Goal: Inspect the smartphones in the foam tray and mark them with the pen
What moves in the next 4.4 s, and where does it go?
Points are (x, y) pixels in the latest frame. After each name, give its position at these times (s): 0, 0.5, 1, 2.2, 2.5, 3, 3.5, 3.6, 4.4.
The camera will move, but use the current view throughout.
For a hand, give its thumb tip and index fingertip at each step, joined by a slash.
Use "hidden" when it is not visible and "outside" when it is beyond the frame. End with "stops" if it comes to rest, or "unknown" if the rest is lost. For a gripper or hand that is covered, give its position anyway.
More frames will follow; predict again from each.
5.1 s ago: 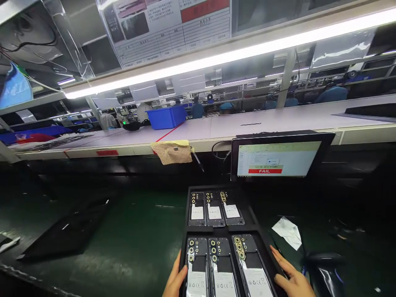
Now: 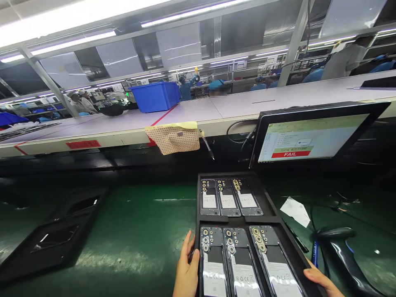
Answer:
black foam tray of phones: (243, 235) (243, 234) (241, 226) stops
black smartphone with white label: (213, 264) (213, 262) (214, 262) (217, 266) (217, 262) (219, 250) (220, 254) stops
black smartphone with white label: (242, 264) (242, 263) (242, 263) (247, 266) (249, 259) (259, 238) (255, 235) stops
black smartphone with gold-framed cameras: (275, 262) (275, 262) (283, 285) stops
left hand: (195, 247)/(190, 233) (195, 246)/(190, 233) (200, 240)/(203, 230) (215, 251)/(219, 236) (217, 250)/(216, 233) (218, 243)/(219, 232) (221, 249)/(218, 236) (221, 250)/(218, 236) (219, 242)/(219, 232)

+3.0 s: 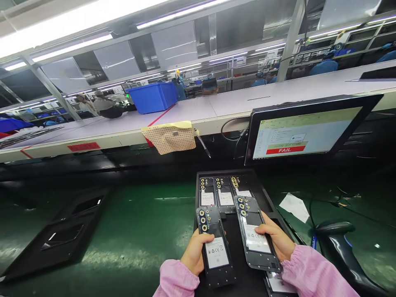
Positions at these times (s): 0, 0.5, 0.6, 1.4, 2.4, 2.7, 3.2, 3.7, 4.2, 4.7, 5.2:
black smartphone with white label: (215, 246) (216, 249) (216, 249) (217, 249) hidden hidden (212, 212) (212, 211) stops
black smartphone with white label: (256, 233) (251, 231) (252, 231) (250, 231) (220, 247) (218, 243) (217, 251) (216, 251) (215, 246) stops
black smartphone with gold-framed cameras: (278, 282) (278, 282) (278, 282) (278, 282) (278, 282) (278, 282) (266, 250) (253, 253) (255, 231) (258, 237) (258, 239)
left hand: (215, 239)/(216, 229) (217, 244)/(215, 232) (217, 245)/(215, 232) (215, 238)/(216, 229) (206, 221)/(215, 218) (212, 222)/(214, 218) (222, 238)/(215, 222) (203, 221)/(215, 218) (204, 221)/(214, 217) stops
right hand: (255, 230)/(249, 209) (256, 221)/(250, 204) (256, 221)/(250, 204) (258, 220)/(250, 202) (228, 228)/(220, 217) (223, 236)/(221, 221) (267, 247)/(273, 227) (266, 243)/(261, 237) (262, 228)/(257, 217) (259, 234)/(257, 221) (258, 237)/(256, 223)

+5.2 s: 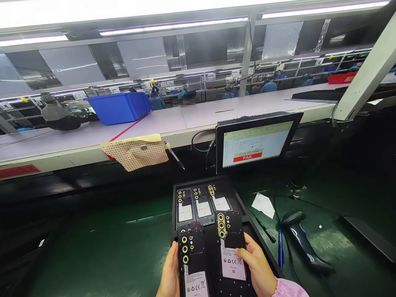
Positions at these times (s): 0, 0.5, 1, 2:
black smartphone with white label: (194, 267) (194, 271) (195, 273) (201, 281)
left hand: (180, 242)/(189, 234) (180, 244)/(188, 236) (182, 244)/(190, 238) (195, 253)/(185, 239)
right hand: (234, 249)/(232, 232) (241, 239)/(236, 228) (242, 239)/(237, 229) (236, 246)/(236, 228)

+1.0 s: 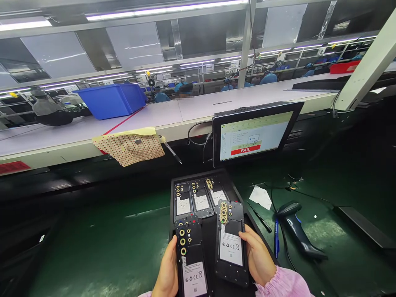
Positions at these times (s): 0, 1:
black smartphone with white label: (192, 264) (198, 271)
left hand: (180, 237)/(188, 230) (193, 245)/(183, 231)
right hand: (238, 231)/(234, 221) (233, 238)/(233, 220)

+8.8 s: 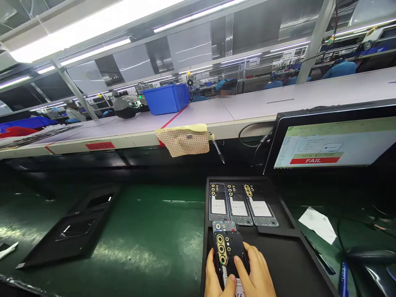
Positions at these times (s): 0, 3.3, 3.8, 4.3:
black smartphone with white label: (224, 225) (242, 274) (247, 275) (243, 277)
black smartphone with gold-framed cameras: (233, 266) (241, 257) (246, 258) (244, 260)
right hand: (240, 255)/(241, 246) (265, 289)/(262, 269) unknown

